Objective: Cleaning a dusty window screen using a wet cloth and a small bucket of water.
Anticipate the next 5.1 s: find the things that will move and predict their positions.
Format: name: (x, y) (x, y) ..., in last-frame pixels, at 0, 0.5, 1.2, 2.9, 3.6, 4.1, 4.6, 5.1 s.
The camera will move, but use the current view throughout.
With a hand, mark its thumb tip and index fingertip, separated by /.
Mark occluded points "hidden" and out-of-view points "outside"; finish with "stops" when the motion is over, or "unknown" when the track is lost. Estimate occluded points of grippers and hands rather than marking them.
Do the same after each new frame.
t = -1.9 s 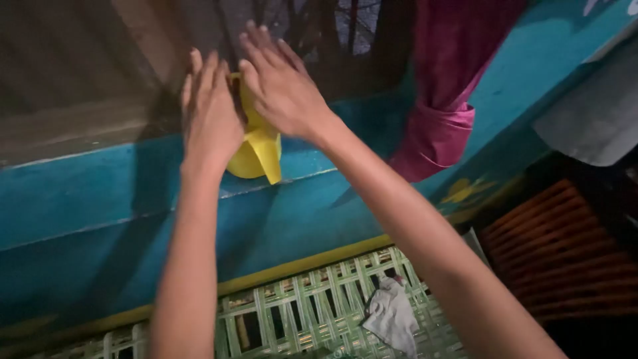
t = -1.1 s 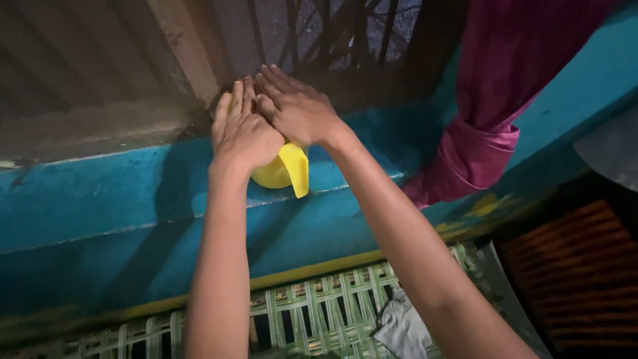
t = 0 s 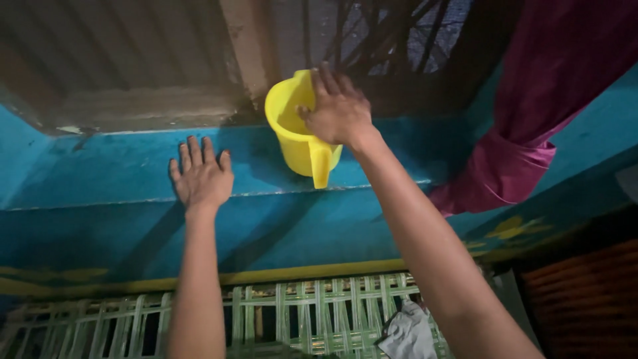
grey cloth with pink trim: (409, 333) (409, 333) (409, 333) (401, 337) (387, 322) (431, 132) (323, 96) (311, 109)
magenta and tan knotted curtain: (538, 100) (538, 100) (584, 70) (541, 75) stops
left hand: (224, 153)/(203, 137) (227, 152)/(205, 137) (232, 150)/(209, 134) (204, 181)/(184, 170) (236, 167)/(214, 151) (241, 157)/(220, 142) stops
right hand: (300, 109)/(315, 67) (342, 105)/(339, 83) (529, 129)/(539, 100) (410, 345)/(405, 332) (398, 309)/(399, 300) (499, 150)/(479, 146) (341, 77)/(346, 52) (318, 136)/(310, 120)

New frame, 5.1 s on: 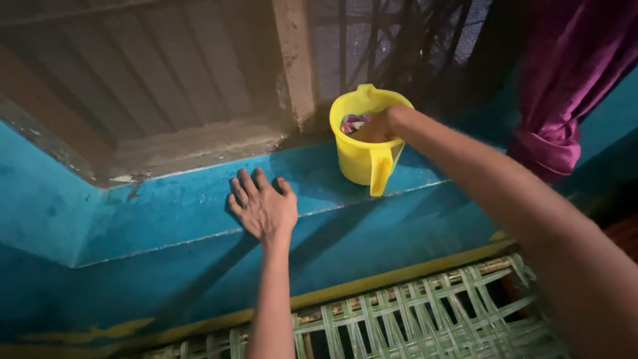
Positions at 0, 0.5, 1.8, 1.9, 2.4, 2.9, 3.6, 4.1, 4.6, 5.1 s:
grey cloth with pink trim: (354, 124) (348, 124) (391, 104) (401, 85) (427, 33) (405, 56) (419, 72) (412, 77) (414, 82) (409, 84)
left hand: (279, 180)/(255, 170) (276, 179)/(253, 168) (275, 175)/(254, 166) (274, 173)/(259, 164) (341, 58)/(337, 67) (345, 65)/(353, 71) (378, 50)/(369, 58) (377, 65)/(369, 76) (376, 72)/(375, 91) (374, 80)/(369, 88)
right hand: (355, 152)/(341, 139) (360, 154)/(342, 141) (366, 106)/(354, 102) (375, 79)/(365, 75) outside (404, 23)/(396, 22) (385, 56)/(375, 68) (386, 68)/(377, 79) (390, 79)/(384, 95) (386, 94)/(383, 97)

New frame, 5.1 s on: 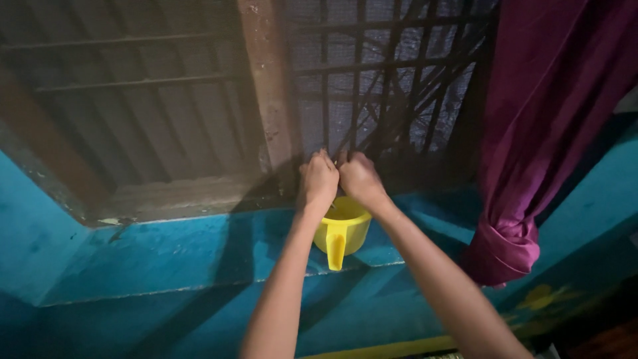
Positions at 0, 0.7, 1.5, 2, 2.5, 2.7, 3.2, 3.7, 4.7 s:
grey cloth with pink trim: (338, 168) (337, 166) (336, 164) (334, 146) (331, 142) (334, 138) (405, 142) (369, 132) (367, 187)
left hand: (327, 153)/(327, 158) (328, 160)/(326, 156) (329, 156)/(325, 154) (326, 140)/(318, 141) (316, 140)/(300, 128) (326, 148)/(306, 131) (317, 147)/(314, 146) (327, 171)/(334, 159) (327, 201)/(314, 176)
right hand: (341, 165)/(340, 167) (341, 159)/(337, 159) (344, 161)/(337, 161) (342, 135)/(354, 130) (348, 152)/(358, 131) (353, 145)/(364, 125) (425, 98)/(430, 88) (372, 67)/(375, 57) (357, 189)/(364, 193)

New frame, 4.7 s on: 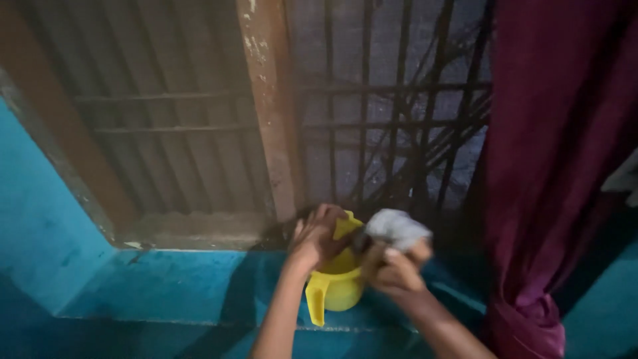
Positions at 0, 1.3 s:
grey cloth with pink trim: (393, 231) (410, 288)
right hand: (383, 232)/(388, 237) (400, 299)/(404, 274)

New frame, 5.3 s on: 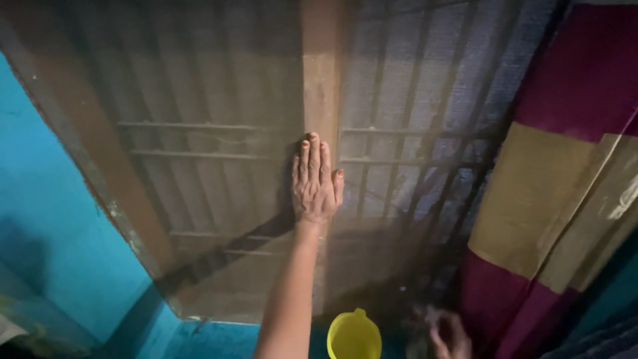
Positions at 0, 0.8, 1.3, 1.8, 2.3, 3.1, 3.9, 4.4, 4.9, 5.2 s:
grey cloth with pink trim: (431, 324) (357, 41) outside outside outside (633, 23) outside outside outside outside
magenta and tan knotted curtain: (553, 189) (553, 189) (553, 189) (553, 189) (553, 189) (531, 217) (541, 196) stops
left hand: (339, 172)/(320, 142) (345, 178)/(337, 158) (348, 175)/(342, 149) (344, 177)/(339, 151) (340, 175)/(335, 148) (343, 177)/(335, 149) (345, 178)/(336, 149) (340, 181)/(333, 154) (313, 179)/(307, 150) (310, 179)/(298, 150)
right hand: (455, 329)/(464, 327) (306, 91)/(321, 61) (268, 2)/outside outside outside (594, 7)/outside outside outside outside outside

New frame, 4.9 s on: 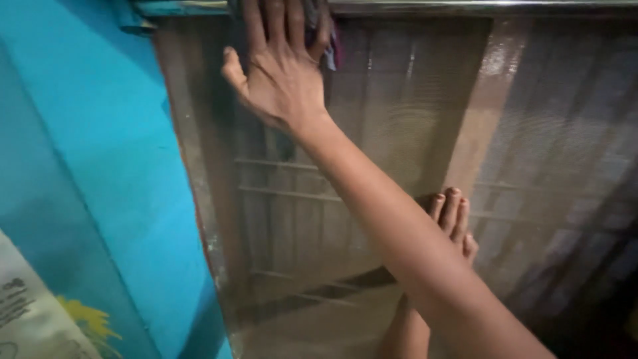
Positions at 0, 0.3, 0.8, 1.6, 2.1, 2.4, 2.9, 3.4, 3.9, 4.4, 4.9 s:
grey cloth with pink trim: (294, 35) (197, 45) (186, 57) (223, 54) (325, 49) (466, 64) outside outside outside outside outside
left hand: (464, 233)/(458, 201) (455, 233)/(448, 201) (445, 234)/(439, 203) (446, 234)/(443, 204) (472, 253)/(449, 215) (465, 247)/(462, 215) (459, 239)/(459, 209) (465, 238)/(461, 206) (466, 240)/(462, 207) (475, 239)/(471, 209) (478, 242)/(472, 211)
right hand: (228, 54)/outside (145, 71)/(152, 7) (179, 82)/(127, 40) (237, 88)/(159, 14) (300, 58)/outside (428, 72)/(417, 6) (628, 66)/outside outside outside outside outside

